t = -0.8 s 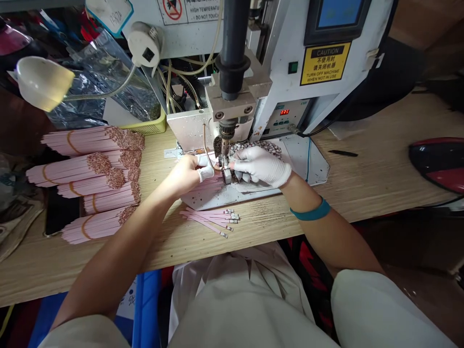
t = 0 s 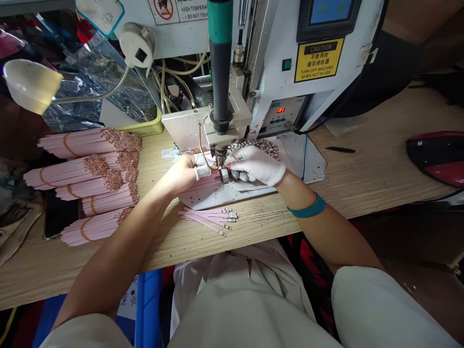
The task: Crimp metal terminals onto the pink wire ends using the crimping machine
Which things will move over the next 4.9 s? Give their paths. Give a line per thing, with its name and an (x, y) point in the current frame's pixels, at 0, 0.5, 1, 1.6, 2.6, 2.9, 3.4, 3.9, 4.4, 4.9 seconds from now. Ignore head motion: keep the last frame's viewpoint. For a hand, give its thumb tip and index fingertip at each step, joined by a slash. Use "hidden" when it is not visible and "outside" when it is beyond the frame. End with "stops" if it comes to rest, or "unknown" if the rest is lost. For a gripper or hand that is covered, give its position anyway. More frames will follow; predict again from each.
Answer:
pink wire: (204, 166) (205, 178) hidden hidden hidden hidden hidden hidden hidden hidden
pink wire: hidden hidden hidden (209, 174) (202, 166) stops
small metal terminal: (223, 165) (220, 178) hidden hidden hidden hidden hidden hidden hidden hidden
small metal terminal: hidden hidden hidden (234, 163) (222, 162) stops
left hand: (214, 172)/(214, 174) (212, 185)/(212, 187) unknown
right hand: (226, 165)/(230, 169) (242, 155)/(243, 161) (241, 173)/(237, 172) (233, 167)/(234, 163) (224, 164)/(225, 159) (223, 164)/(226, 160) (224, 164)/(226, 158) stops

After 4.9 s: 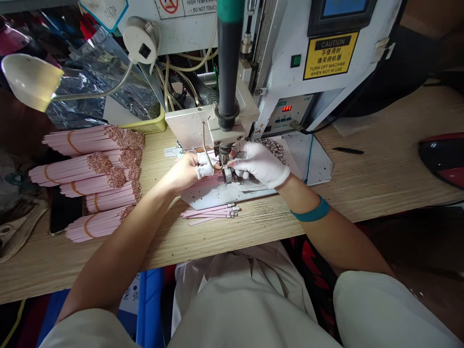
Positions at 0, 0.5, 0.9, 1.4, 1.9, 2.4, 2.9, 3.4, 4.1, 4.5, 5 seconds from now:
pink wire: (204, 164) (201, 166) (205, 227) stops
pink wire: hidden hidden hidden hidden (204, 169) (203, 168) (204, 167) (205, 167) (207, 222) stops
small metal terminal: (226, 162) (221, 165) (228, 223) (228, 223) (228, 223) (228, 223) (228, 223) (228, 223) hidden hidden hidden
small metal terminal: hidden hidden hidden hidden (232, 159) (226, 162) (226, 163) (226, 164) (226, 227) stops
left hand: (220, 171)/(218, 173) (218, 175)/(218, 176) (209, 184)/(205, 187) (208, 181)/(208, 184) (215, 173)/(212, 177) (220, 174)/(217, 176) (218, 173)/(216, 176) (217, 171)/(212, 175) unknown
right hand: (228, 164)/(232, 156) (235, 160)/(235, 156) (246, 172)/(241, 173) (241, 163)/(240, 165) (232, 160)/(234, 161) (227, 166)/(229, 160) (227, 167)/(230, 160) (227, 166)/(231, 158) (247, 160)/(245, 161) (238, 165)/(239, 165) (231, 165)/(230, 162)

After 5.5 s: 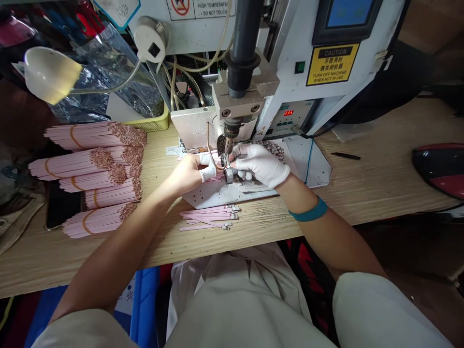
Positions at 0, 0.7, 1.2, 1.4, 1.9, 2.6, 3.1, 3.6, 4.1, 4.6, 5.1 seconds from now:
pink wire: hidden hidden hidden hidden hidden (212, 170) (205, 168) (207, 166) (208, 165) (206, 167) (198, 231)
small metal terminal: (228, 162) (229, 163) (229, 163) (224, 172) hidden hidden hidden hidden hidden hidden hidden
small metal terminal: hidden hidden hidden hidden hidden (234, 158) (229, 161) (228, 162) (229, 163) (224, 168) hidden
left hand: (220, 173)/(219, 176) (219, 171)/(217, 172) (222, 171)/(218, 174) (219, 178)/(216, 179) (209, 177)/(210, 180) (209, 175)/(214, 182) (219, 174)/(212, 180) (219, 172)/(216, 176) (222, 170)/(217, 174) (219, 173)/(215, 177) (192, 211)/(201, 214)
right hand: (231, 165)/(231, 160) (231, 165)/(235, 159) (232, 164)/(235, 159) (246, 156)/(244, 153) (240, 162)/(238, 163) (237, 162)/(235, 158) (232, 165)/(232, 159) (231, 166)/(231, 159) (232, 165)/(232, 159) (241, 166)/(238, 164) (245, 157)/(239, 157)

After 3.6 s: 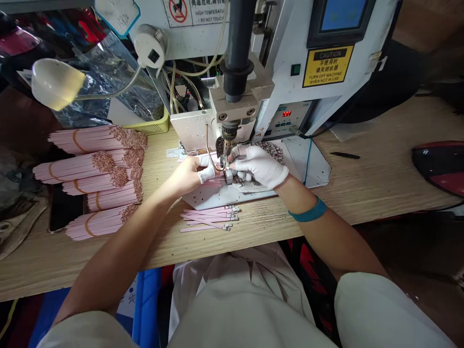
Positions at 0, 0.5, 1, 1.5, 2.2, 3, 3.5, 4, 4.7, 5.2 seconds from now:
pink wire: (207, 167) (207, 167) (205, 169) (198, 233) (209, 224) stops
left hand: (219, 173)/(215, 177) (221, 171)/(217, 175) (219, 174)/(214, 178) (193, 213)/(202, 215) (208, 187)/(210, 190) (199, 174)/(203, 179) (218, 173)/(211, 180) (222, 176)/(224, 174) (223, 174)/(219, 178) (217, 174)/(213, 179)
right hand: (230, 167)/(230, 161) (231, 167)/(231, 160) (240, 168)/(237, 165) (245, 158)/(239, 158) (245, 158)/(240, 157) (232, 165)/(232, 159) stops

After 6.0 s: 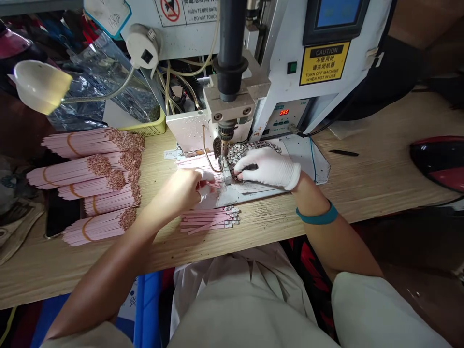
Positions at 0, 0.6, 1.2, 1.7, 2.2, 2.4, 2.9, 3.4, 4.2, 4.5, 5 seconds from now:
pink wire: hidden (213, 175) (204, 173) (203, 171) (205, 170) (206, 170) (206, 169) (204, 167) (204, 167) (204, 166) (208, 195)
left hand: (210, 190)/(211, 188) (204, 181)/(207, 184) (212, 176)/(210, 176) (219, 175)/(209, 181) (220, 176)/(213, 180) (216, 176)/(214, 179) (219, 174)/(217, 177) (214, 175)/(216, 174) (219, 172)/(217, 174) (219, 175)/(219, 175) (211, 201)/(214, 199)
right hand: (241, 173)/(236, 173) (238, 167)/(240, 167) (227, 166)/(231, 164) (230, 167)/(231, 163) (229, 167)/(232, 162) (229, 167)/(232, 161) (230, 167)/(232, 161) (231, 166)/(232, 161) (231, 166)/(233, 160) (229, 167)/(232, 162) (249, 171)/(244, 174)

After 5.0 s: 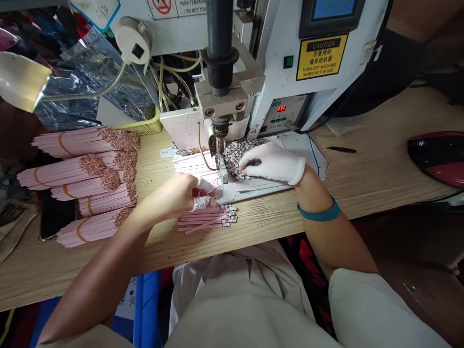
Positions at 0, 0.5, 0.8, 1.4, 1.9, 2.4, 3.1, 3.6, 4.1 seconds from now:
pink wire: hidden (208, 175) (201, 174) (198, 172) (201, 167) (201, 165) hidden hidden hidden
left hand: (207, 200)/(211, 197) (201, 185)/(205, 188) (209, 179)/(207, 182) (213, 175)/(206, 181) (215, 173)/(215, 176) (213, 172)/(212, 175) (208, 190)/(207, 192) (207, 180)/(203, 187) (211, 176)/(209, 177)
right hand: (246, 169)/(241, 172) (239, 165)/(239, 167) (228, 164)/(227, 162) (226, 164)/(227, 159) (225, 165)/(226, 160) (226, 164)/(226, 158) (248, 167)/(243, 170) (245, 171)/(244, 175) (229, 162)/(226, 160)

